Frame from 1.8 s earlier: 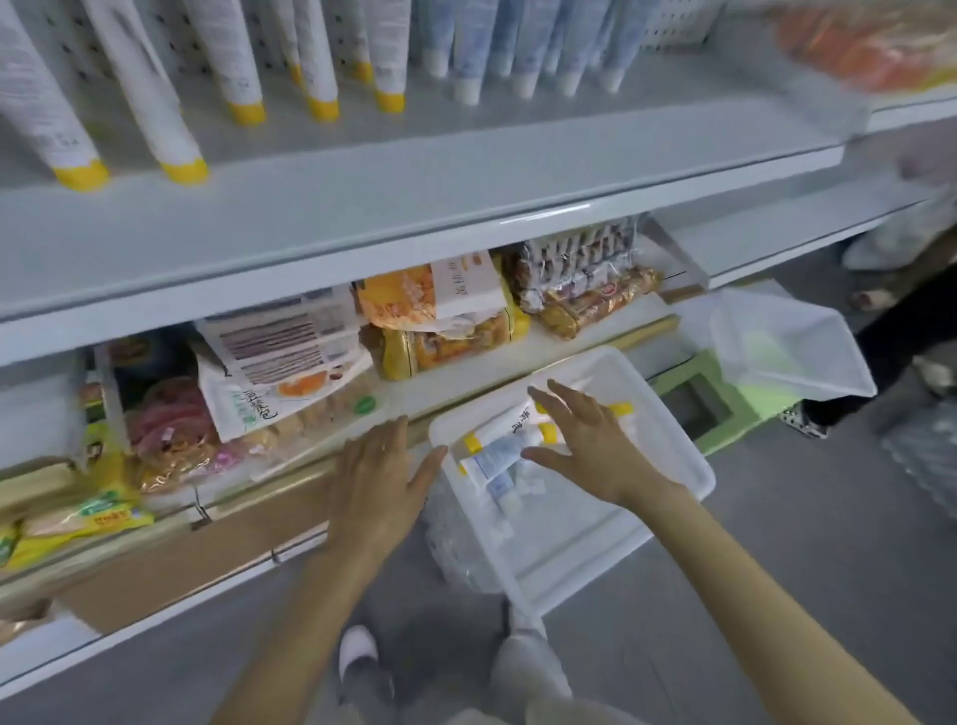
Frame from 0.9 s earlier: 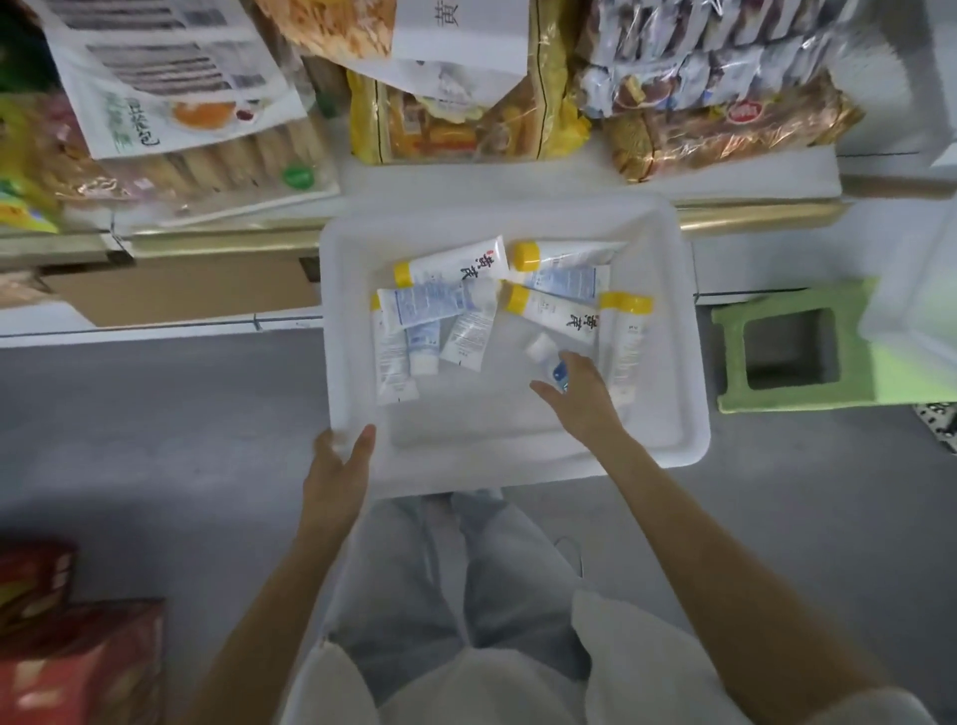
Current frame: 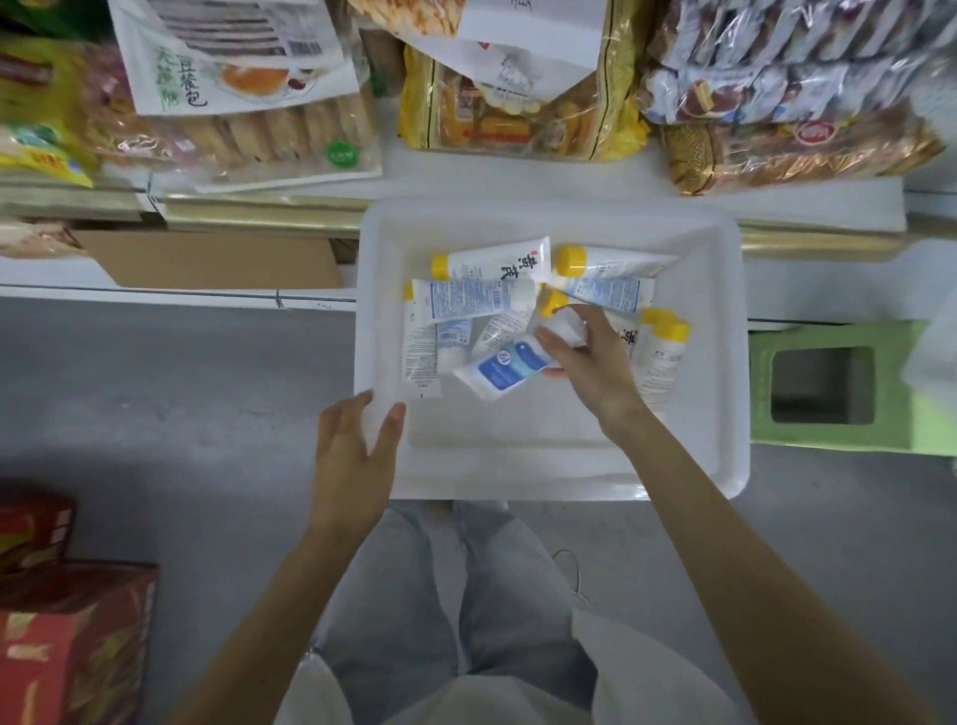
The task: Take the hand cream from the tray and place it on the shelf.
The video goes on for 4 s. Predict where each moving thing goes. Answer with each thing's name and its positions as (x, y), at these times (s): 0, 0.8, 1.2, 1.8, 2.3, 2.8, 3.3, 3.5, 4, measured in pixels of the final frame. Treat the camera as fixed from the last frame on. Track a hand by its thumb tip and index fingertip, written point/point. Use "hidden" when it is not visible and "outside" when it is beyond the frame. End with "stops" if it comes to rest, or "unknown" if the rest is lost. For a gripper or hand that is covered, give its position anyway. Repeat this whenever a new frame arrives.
blue and white hand cream tube: (513, 363) (302, 311) (300, 329) (295, 310) hidden hidden hidden hidden hidden
blue and white hand cream tube: (470, 299) (470, 299) (466, 299) (484, 277) hidden hidden hidden hidden outside
left hand: (391, 403)/(366, 386) (310, 319)/(332, 314) (290, 318)/(331, 324) (287, 297)/(340, 299) outside unknown
right hand: (538, 329)/(555, 320) (488, 309)/(486, 326) (499, 285)/(503, 303) (514, 303)/(518, 312) outside unknown

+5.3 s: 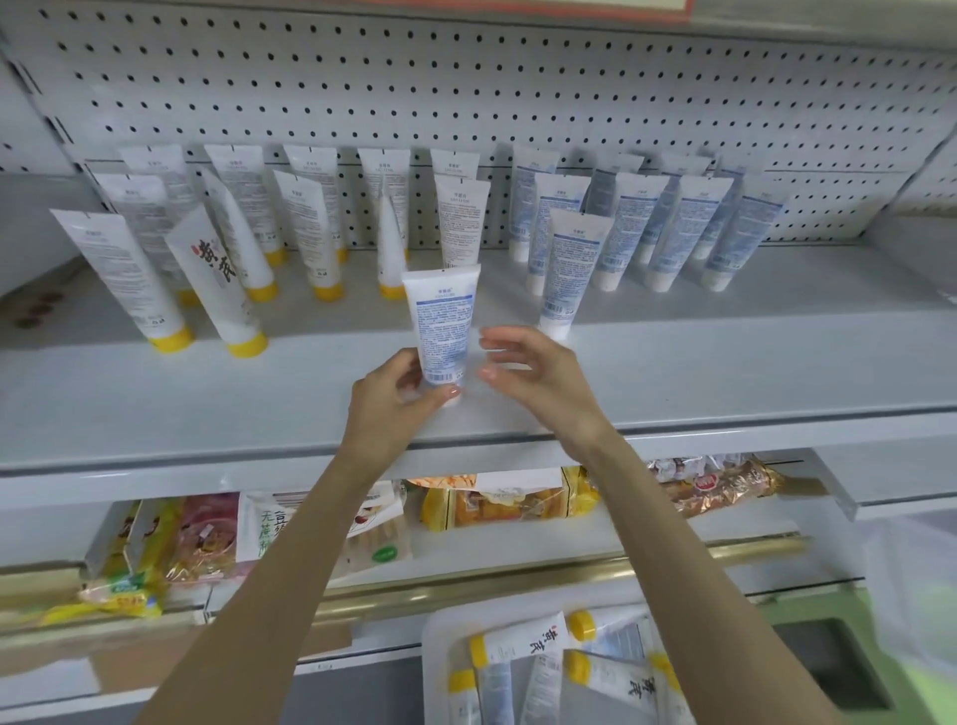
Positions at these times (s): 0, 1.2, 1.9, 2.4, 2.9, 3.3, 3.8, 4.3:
blue and white hand cream tube: (443, 329) (648, 268) (647, 265) (645, 274) stops
blue and white hand cream tube: (496, 695) (496, 695) (496, 695) (496, 695) (496, 695) (496, 695) (496, 695) (507, 716)
left hand: (456, 386)/(441, 353) (556, 388)/(517, 354) (555, 389)/(517, 356) (554, 391)/(525, 355) (527, 686)/(503, 648) outside outside outside
right hand: (478, 373)/(484, 339) (619, 305)/(635, 284) (621, 303)/(630, 290) (634, 381)/(643, 349) (618, 652)/(608, 573) outside/(570, 718) outside outside

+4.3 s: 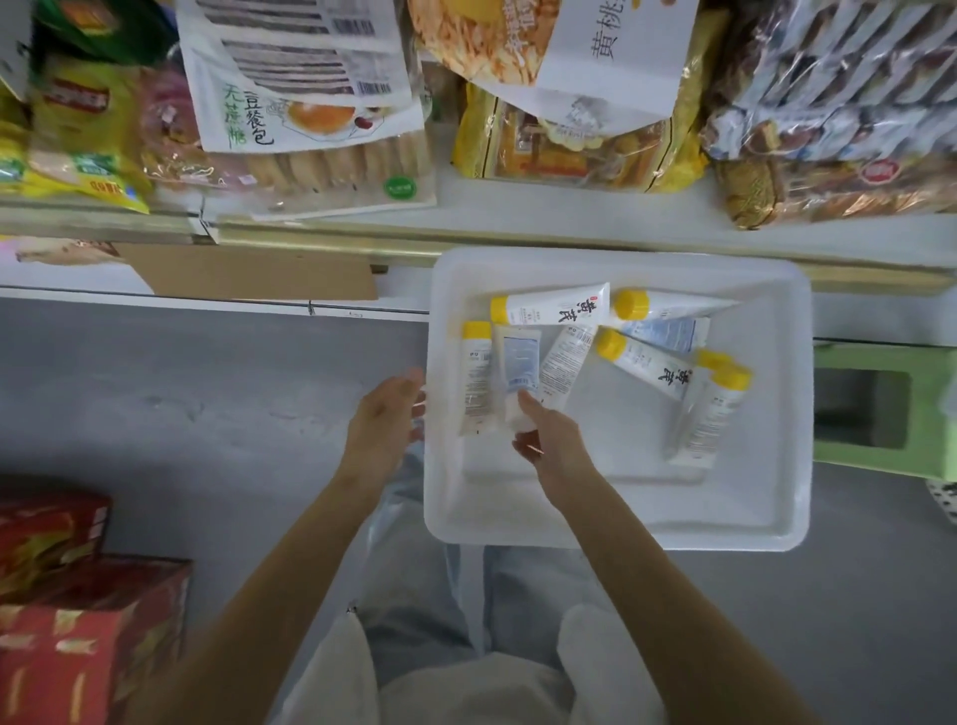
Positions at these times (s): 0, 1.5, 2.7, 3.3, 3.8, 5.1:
blue and white hand cream tube: (520, 368) (410, 331) (532, 306) (115, 180) outside outside
white hand cream tube with yellow cap: (564, 363) (560, 373) (732, 364) (82, 246) hidden hidden
left hand: (416, 368)/(432, 379) (396, 311)/(420, 324) (554, 430)/(570, 323) (7, 436)/outside outside outside
right hand: (515, 395)/(513, 409) (545, 378)/(552, 396) (903, 156)/(820, 162) (82, 288)/(115, 192) unknown

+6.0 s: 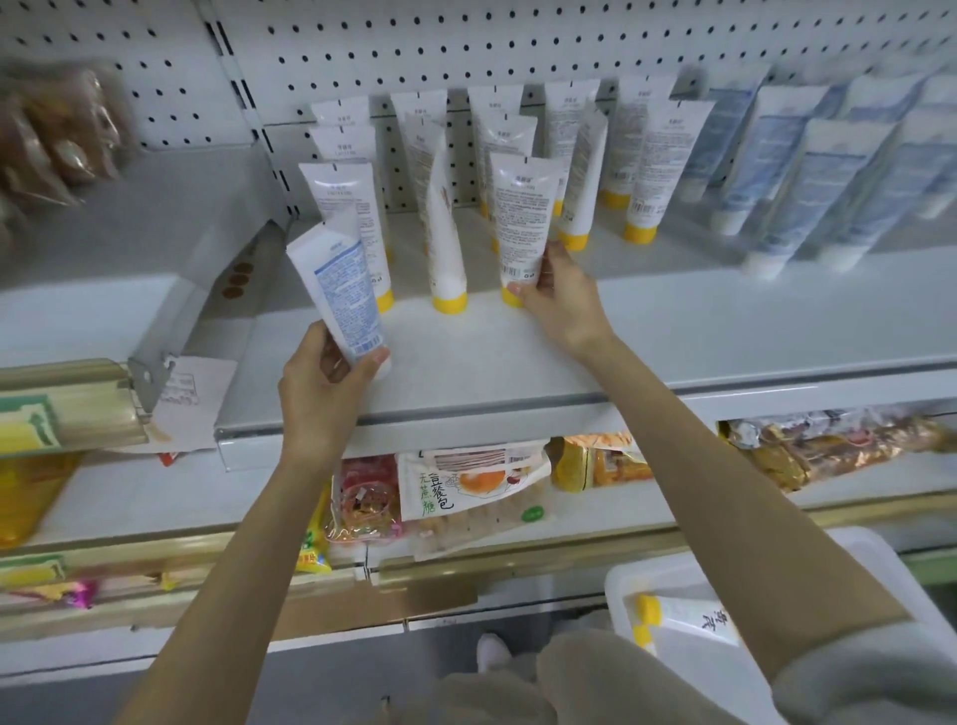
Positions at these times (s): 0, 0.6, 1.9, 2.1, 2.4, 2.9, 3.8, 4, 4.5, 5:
blue and white hand cream tube: (342, 292) (513, 405) outside outside outside outside outside outside hidden hidden
left hand: (383, 349)/(363, 320) (531, 487)/(524, 442) (854, 317)/(781, 309) (852, 316)/(778, 304) (853, 316)/(775, 302) (853, 315)/(772, 301) (884, 329)/(796, 323) (932, 437)/(859, 406) outside outside
right hand: (512, 289)/(527, 261) (541, 452)/(535, 414) outside (940, 230)/outside (927, 229)/(927, 213) (923, 230)/(925, 207) outside outside (838, 723)/(828, 665) (863, 719)/(889, 689)

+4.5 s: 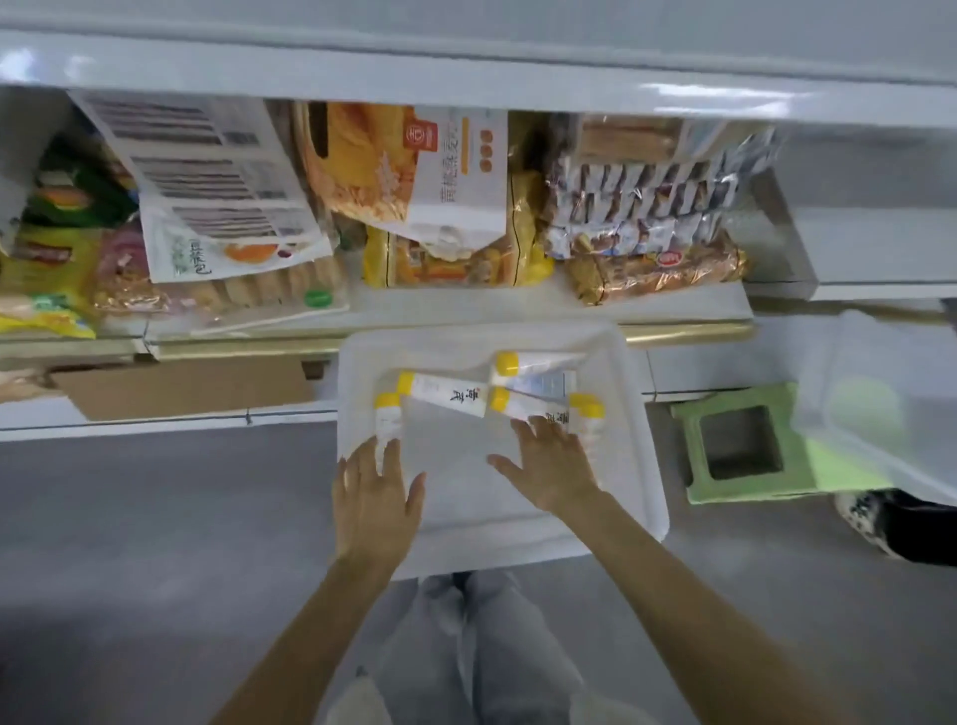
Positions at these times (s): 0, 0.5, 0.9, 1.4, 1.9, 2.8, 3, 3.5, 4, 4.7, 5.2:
white hand cream tube with yellow cap: (588, 429) (588, 429) (587, 437) (526, 487) (515, 486) (411, 516) (397, 494) (371, 469) (376, 455) (339, 363) (234, 239)
white hand cream tube with yellow cap: (529, 408) (529, 408) (529, 408) (529, 408) (529, 408) (529, 408) (529, 408) (521, 417) (498, 455) (497, 401) (486, 247)
left hand: (413, 483)/(389, 458) (385, 502)/(355, 461) (382, 502)/(351, 458) (382, 505)/(355, 462) (380, 490)/(361, 473) (368, 494)/(366, 503) (344, 484)/(347, 499) (318, 471)/(331, 486) (324, 469)/(341, 484) (330, 418)/(359, 405) (246, 322)/(259, 292)
right hand: (491, 450)/(516, 416) (546, 463)/(585, 447) (564, 455)/(601, 447) (521, 479)/(537, 466) (501, 488)/(526, 479) (407, 501)/(402, 488) (482, 430)/(487, 418) (514, 420)/(528, 405) (486, 463)/(509, 446) (537, 382)/(552, 373) (499, 270)/(451, 248)

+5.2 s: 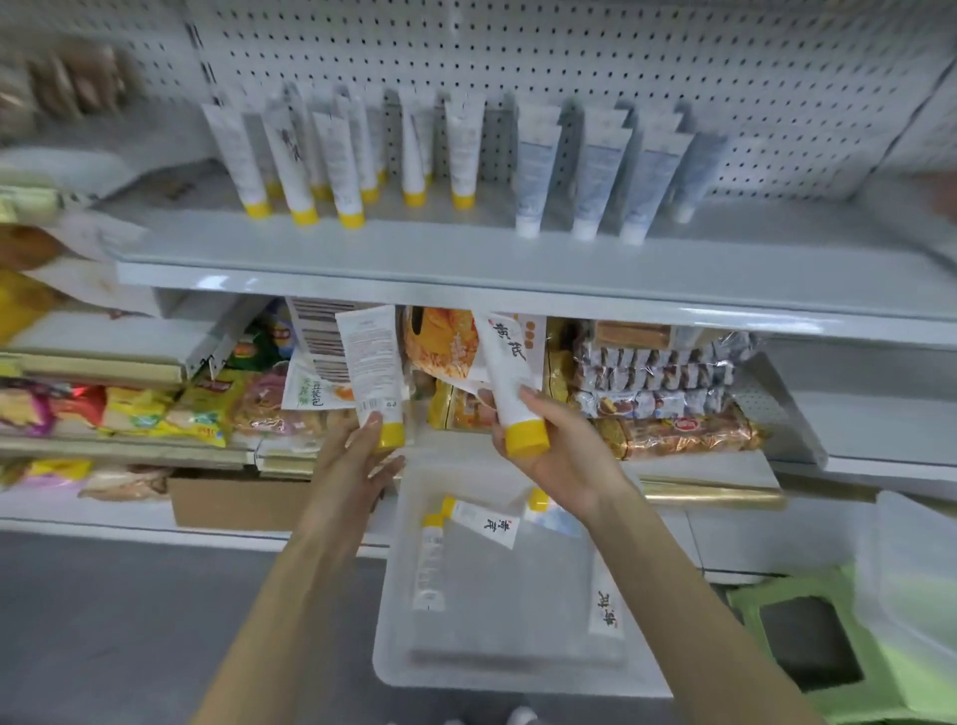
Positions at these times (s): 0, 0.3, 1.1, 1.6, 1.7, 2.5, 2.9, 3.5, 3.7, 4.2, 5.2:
white hand cream tube with yellow cap: (374, 374) (346, 310) (235, 161) (262, 181) (253, 181) (253, 183) (301, 193) (441, 184) (440, 171) (448, 169) (448, 167)
white hand cream tube with yellow cap: (510, 381) (487, 328) (408, 187) (405, 186) (404, 183) (401, 173) stops
left hand: (379, 414)/(385, 401) (357, 359)/(359, 351) (274, 236)/(256, 208) (283, 247)/(269, 216) (282, 246)/(270, 218) (285, 243)/(275, 221) (333, 255)/(327, 230) (381, 251)/(398, 239) (385, 254)/(397, 243) (390, 260)/(395, 253) (397, 274)/(397, 269)
right hand: (515, 393)/(493, 383) (504, 306)/(457, 317) (386, 215)/(415, 189) (383, 217)/(417, 187) (382, 211)/(419, 176) (394, 214)/(418, 193) (349, 229)/(356, 208) (453, 216)/(465, 206) (448, 205)/(463, 196) (453, 208)/(467, 199) (447, 280)/(472, 265)

